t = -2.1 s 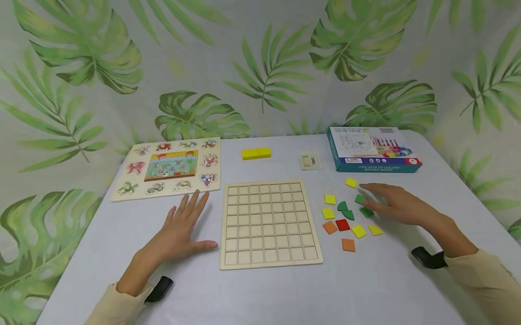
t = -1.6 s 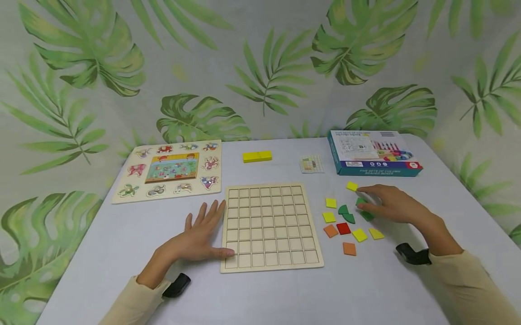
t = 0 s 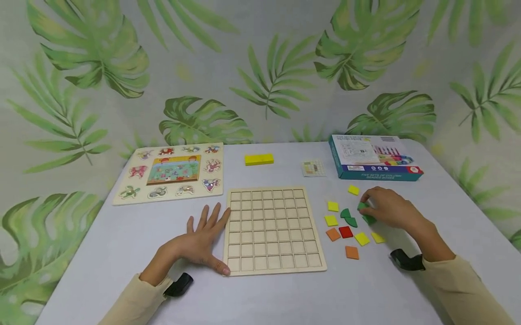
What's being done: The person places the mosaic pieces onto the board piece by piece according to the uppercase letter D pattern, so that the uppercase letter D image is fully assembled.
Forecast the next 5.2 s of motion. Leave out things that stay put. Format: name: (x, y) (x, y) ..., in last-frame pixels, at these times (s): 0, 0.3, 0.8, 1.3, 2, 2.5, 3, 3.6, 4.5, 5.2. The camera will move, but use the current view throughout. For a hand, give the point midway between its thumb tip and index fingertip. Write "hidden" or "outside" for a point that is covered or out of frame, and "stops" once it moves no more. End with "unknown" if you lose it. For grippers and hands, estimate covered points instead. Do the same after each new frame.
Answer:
green square mosaic tile: (362, 207) (354, 205) (327, 197) (290, 197) (256, 203) (246, 206) stops
right hand: (361, 209) (354, 207) (328, 200) (291, 199) (257, 204) (248, 208) (251, 207) (276, 209) (345, 209) (368, 219)

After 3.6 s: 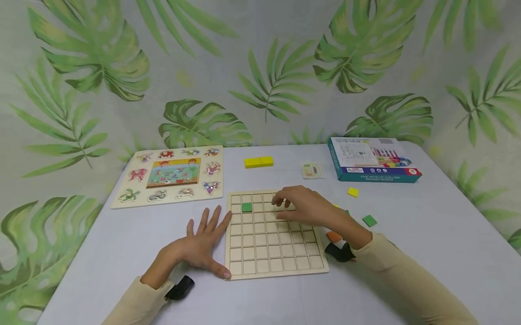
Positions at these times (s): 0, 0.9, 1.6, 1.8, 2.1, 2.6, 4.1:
green square mosaic tile: (370, 220) (370, 220) (370, 220) (370, 220) (369, 221) (369, 221) (332, 202)
right hand: (277, 211) (345, 211) (368, 220) (368, 222) (368, 222) (368, 222) (334, 205)

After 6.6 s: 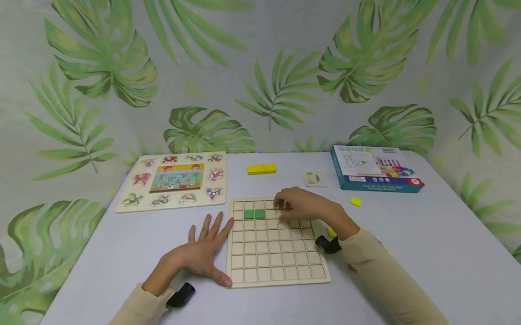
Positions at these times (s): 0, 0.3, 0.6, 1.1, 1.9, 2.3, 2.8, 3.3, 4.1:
yellow square mosaic tile: (356, 201) (356, 201) hidden hidden (355, 201) (355, 199) (348, 197) (334, 196) (296, 201)
right hand: (280, 214) (299, 211) (321, 206) (345, 198) (355, 203) (354, 202) (348, 200) (334, 198) (297, 203)

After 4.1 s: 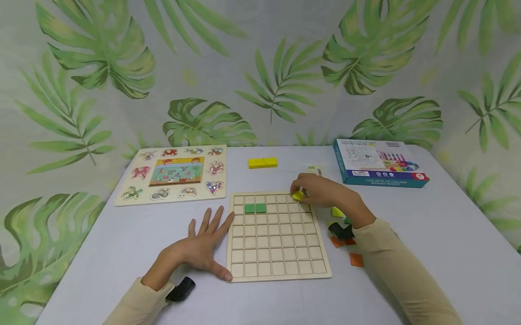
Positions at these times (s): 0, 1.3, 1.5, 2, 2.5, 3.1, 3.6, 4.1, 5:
yellow square mosaic tile: (298, 196) (271, 207) stops
right hand: (298, 198) (272, 208) (273, 211) (274, 211) (302, 216) (330, 220) (339, 218) (344, 215) (341, 212)

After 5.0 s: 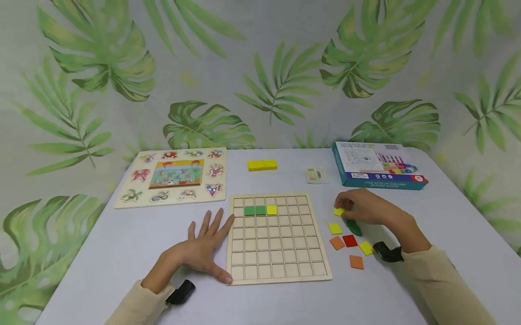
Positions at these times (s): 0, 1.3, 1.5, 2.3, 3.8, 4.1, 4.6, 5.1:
yellow square mosaic tile: (339, 211) (320, 208) (311, 209) (274, 213) (250, 221) stops
right hand: (340, 213) (322, 211) (314, 211) (278, 215) (254, 224) (254, 224) (267, 226) (307, 228)

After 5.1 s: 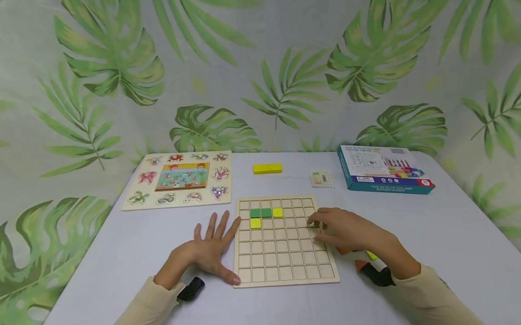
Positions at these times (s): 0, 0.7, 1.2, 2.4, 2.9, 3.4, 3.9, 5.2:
yellow square mosaic tile: (341, 232) (341, 232) (340, 232) (341, 230) (333, 224) (313, 220) (288, 217) (256, 231)
right hand: (313, 232) (338, 228) (340, 231) (342, 229) (337, 222) (315, 218) (290, 214) (261, 226)

